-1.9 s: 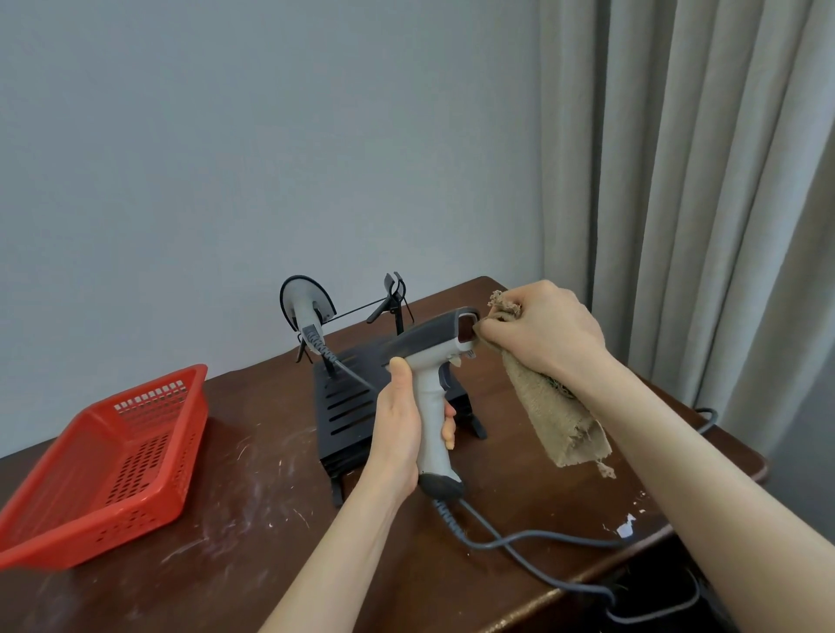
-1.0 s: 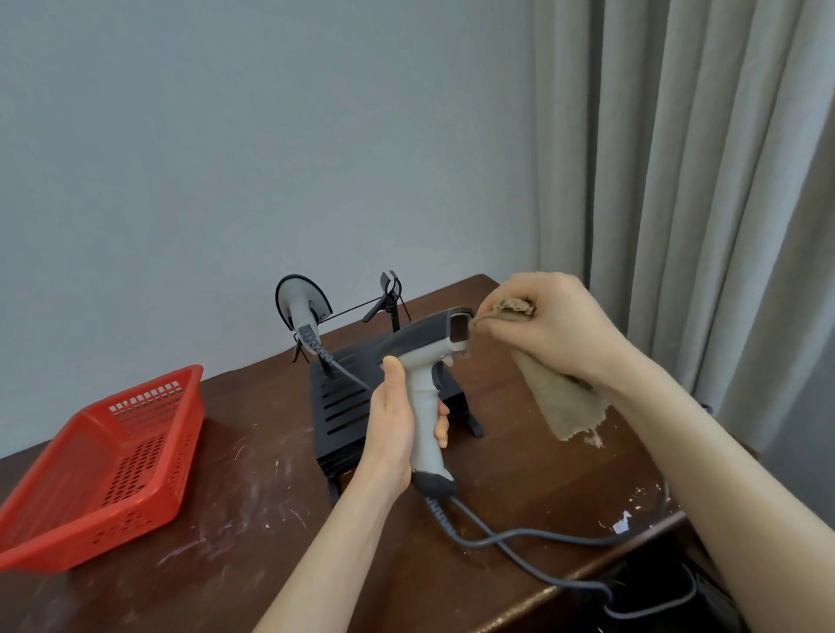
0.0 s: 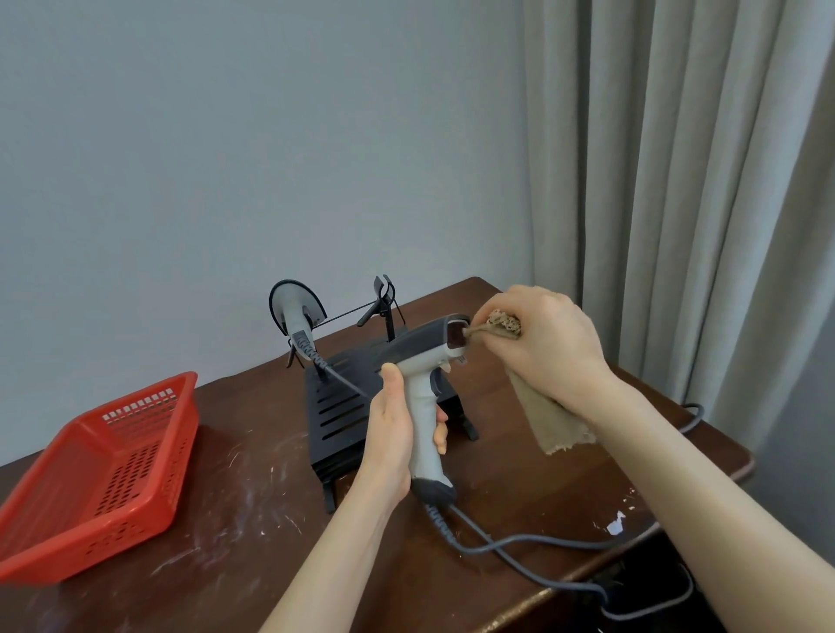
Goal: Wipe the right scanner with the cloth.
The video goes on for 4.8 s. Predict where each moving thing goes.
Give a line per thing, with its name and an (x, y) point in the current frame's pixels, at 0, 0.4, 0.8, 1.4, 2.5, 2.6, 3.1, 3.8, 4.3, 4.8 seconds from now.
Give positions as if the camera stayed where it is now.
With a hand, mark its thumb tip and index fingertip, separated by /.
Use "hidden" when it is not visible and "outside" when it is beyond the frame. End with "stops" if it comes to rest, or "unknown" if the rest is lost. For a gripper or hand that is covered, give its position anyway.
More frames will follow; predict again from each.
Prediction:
grey barcode scanner with black handle end: (420, 386) (419, 387) (399, 387) (402, 386) (411, 385) (406, 386) (409, 387) (412, 384) stops
beige cloth: (544, 407) (515, 411) (505, 399) (495, 432) (473, 326) (482, 328) (456, 322) (485, 370) (489, 378) (480, 368)
left hand: (394, 360)/(447, 410) (391, 361)/(450, 416) (369, 365)/(427, 422) (371, 361)/(429, 416) (385, 360)/(436, 402) (380, 358)/(434, 405) (384, 359)/(438, 402) (384, 356)/(443, 399) (389, 357)/(449, 401) (391, 361)/(452, 411)
right hand: (473, 329)/(471, 324) (449, 336)/(453, 332) (512, 334)/(517, 327) (507, 418)/(475, 395) (483, 344)/(464, 335) (501, 325)/(490, 321) (471, 337)/(446, 321) (449, 336)/(447, 336) (458, 327)/(454, 315) (458, 321)/(450, 310)

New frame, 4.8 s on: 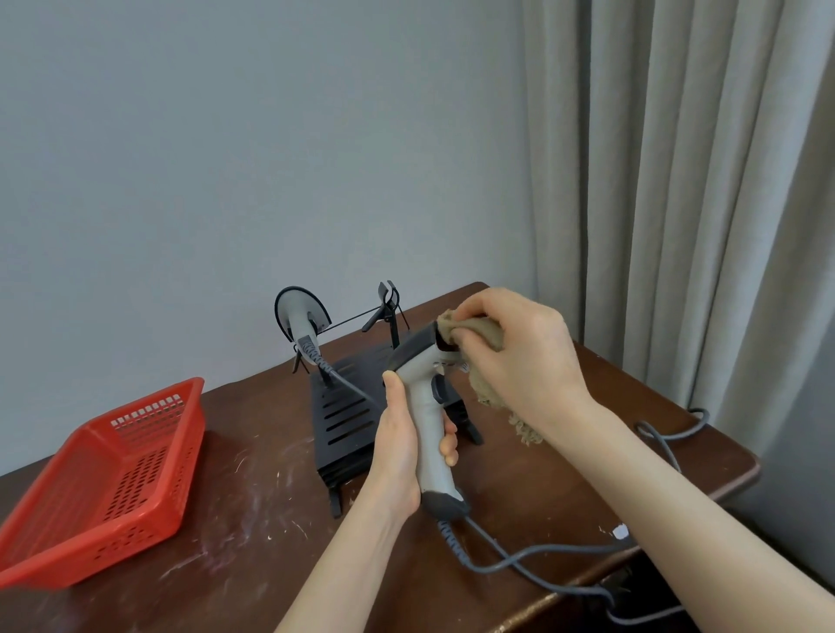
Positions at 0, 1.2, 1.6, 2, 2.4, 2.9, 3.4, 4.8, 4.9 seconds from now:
beige cloth: (484, 372) (484, 343) (506, 326) (485, 338) (481, 332) (457, 333) (479, 344) (544, 387) (535, 384)
left hand: (396, 366)/(457, 415) (395, 366)/(449, 407) (387, 363)/(447, 411) (391, 366)/(453, 416) (390, 363)/(453, 410) (396, 365)/(459, 417) (396, 366)/(455, 419) (377, 370)/(445, 403) (380, 372)/(443, 404)
right hand: (462, 326)/(454, 315) (477, 343)/(467, 323) (506, 320)/(483, 321) (478, 332)/(456, 330) (478, 325)/(457, 323) (449, 324)/(431, 327) (480, 327)/(458, 332) (518, 314)/(508, 302) (510, 316)/(497, 312)

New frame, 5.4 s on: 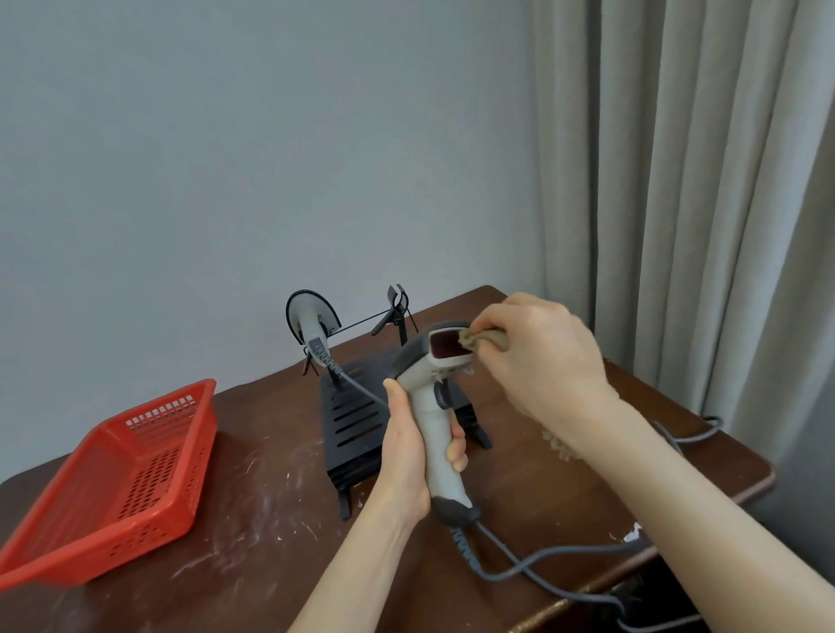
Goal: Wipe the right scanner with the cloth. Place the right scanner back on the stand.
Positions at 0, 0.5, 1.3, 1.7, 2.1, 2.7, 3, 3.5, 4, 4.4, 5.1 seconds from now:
grey barcode scanner with black handle end: (428, 401) (428, 393) (434, 396) (436, 392) (433, 384) (425, 372) (420, 366) (414, 351) (407, 360) (404, 338) (392, 255)
beige cloth: (489, 341) (512, 339) (548, 413) (507, 350) (527, 398) (511, 396) (507, 399) (479, 358) (530, 401) (522, 432) (522, 432)
left hand: (392, 374)/(462, 420) (400, 370)/(455, 419) (411, 370)/(457, 420) (411, 365)/(461, 416) (409, 356)/(455, 401) (401, 344)/(433, 377) (398, 340)/(432, 373) (430, 353)/(432, 353) (419, 363)/(429, 366) (413, 355)/(420, 345) (380, 271)/(393, 269)
right hand: (481, 328)/(468, 326) (503, 331)/(487, 331) (488, 341)/(478, 346) (495, 340)/(479, 339) (496, 327)/(479, 327) (479, 325)/(463, 323) (469, 325)/(454, 325) (444, 274)/(441, 276) (507, 330)/(497, 337) (473, 329)/(474, 322) (396, 268)/(401, 292)

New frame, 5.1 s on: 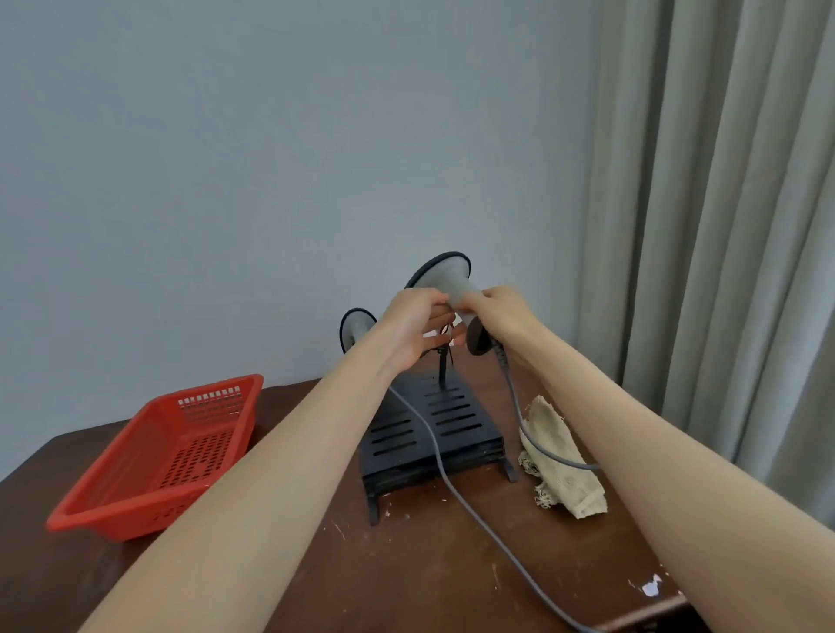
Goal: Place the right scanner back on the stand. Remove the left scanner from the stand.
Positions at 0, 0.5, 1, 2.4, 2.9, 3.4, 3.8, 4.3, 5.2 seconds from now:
grey barcode scanner with black handle end: (457, 290) (454, 298) (449, 298) (430, 306) (431, 316) stops
left hand: (444, 302)/(457, 302) (447, 357)/(416, 336) (454, 364)/(431, 356) (441, 360)/(435, 361) (442, 363)/(437, 361) (442, 364)/(430, 357) (430, 359)/(416, 348) (350, 314)/(353, 290) (372, 377)/(367, 374)
right hand: (458, 301)/(457, 323) (458, 310)/(465, 328) (457, 309)/(465, 323) (440, 311)/(445, 323) (441, 321)/(444, 333) (445, 328)/(446, 338) (433, 336)/(441, 337) (408, 299)/(411, 288) (342, 352)/(365, 344)

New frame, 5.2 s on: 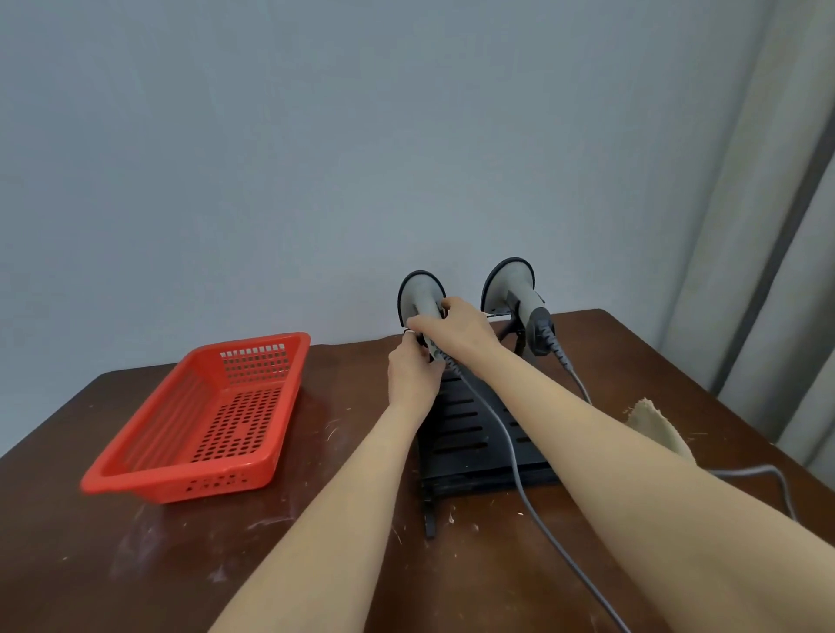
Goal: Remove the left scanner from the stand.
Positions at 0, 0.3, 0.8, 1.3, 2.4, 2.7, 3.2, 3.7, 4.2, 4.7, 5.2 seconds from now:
grey barcode scanner with grey handle end: (425, 304) (422, 303) (439, 274) (478, 276) (582, 409) (569, 415) (557, 413) (562, 415) (558, 411) (543, 414) (546, 412)
left hand: (436, 352)/(429, 347) (432, 355)/(428, 350) (441, 356)/(419, 342) (414, 337)/(389, 316) (514, 364)/(527, 374) (504, 380)/(508, 382) (398, 389)/(432, 393) (369, 379)/(403, 380) (346, 341)/(401, 352) (335, 325)/(413, 341) (342, 323)/(416, 341)
right hand: (408, 322)/(432, 313) (418, 318)/(432, 291) (431, 291)/(446, 258) (476, 298)/(475, 282) (559, 413)/(534, 410) (543, 411)/(504, 423) (522, 419)/(498, 428) (528, 420)/(509, 430) (522, 419)/(490, 423) (515, 435)/(488, 439) (517, 432)/(488, 436)

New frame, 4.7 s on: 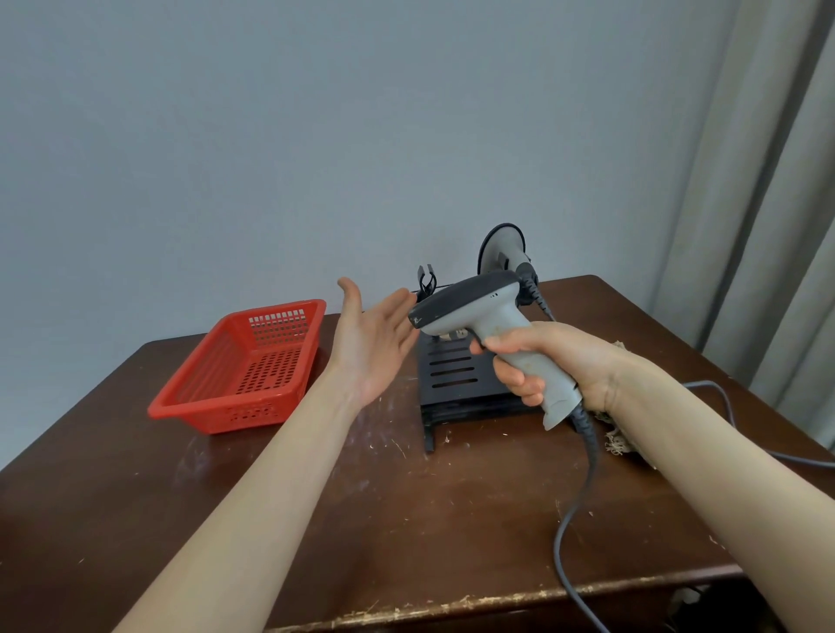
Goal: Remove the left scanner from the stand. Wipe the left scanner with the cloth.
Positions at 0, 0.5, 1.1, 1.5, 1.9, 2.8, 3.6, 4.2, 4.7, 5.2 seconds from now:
grey barcode scanner with grey handle end: (504, 326) (507, 326) (510, 325) (511, 322) (513, 316) (497, 315) (489, 318) (485, 314) (482, 325) (477, 321)
beige cloth: (621, 439) (621, 439) (621, 439) (621, 439) (621, 439) (649, 414) (565, 318) (518, 357) (512, 326) (525, 334)
left hand: (345, 274)/(411, 293) (350, 273)/(414, 293) (352, 271)/(414, 293) (347, 268)/(411, 290) (412, 316)/(464, 363) (512, 310)/(523, 335) (510, 327)/(518, 330) (454, 285)/(514, 330) (455, 289)/(518, 325) (454, 289)/(506, 316)
right hand: (484, 346)/(467, 356) (486, 345)/(468, 354) (489, 348)/(473, 356) (490, 343)/(472, 352) (487, 332)/(493, 335) (599, 403)/(640, 382) (542, 292)/(538, 266) (481, 344)/(467, 345) (483, 308)/(470, 295) (493, 301)/(482, 274)

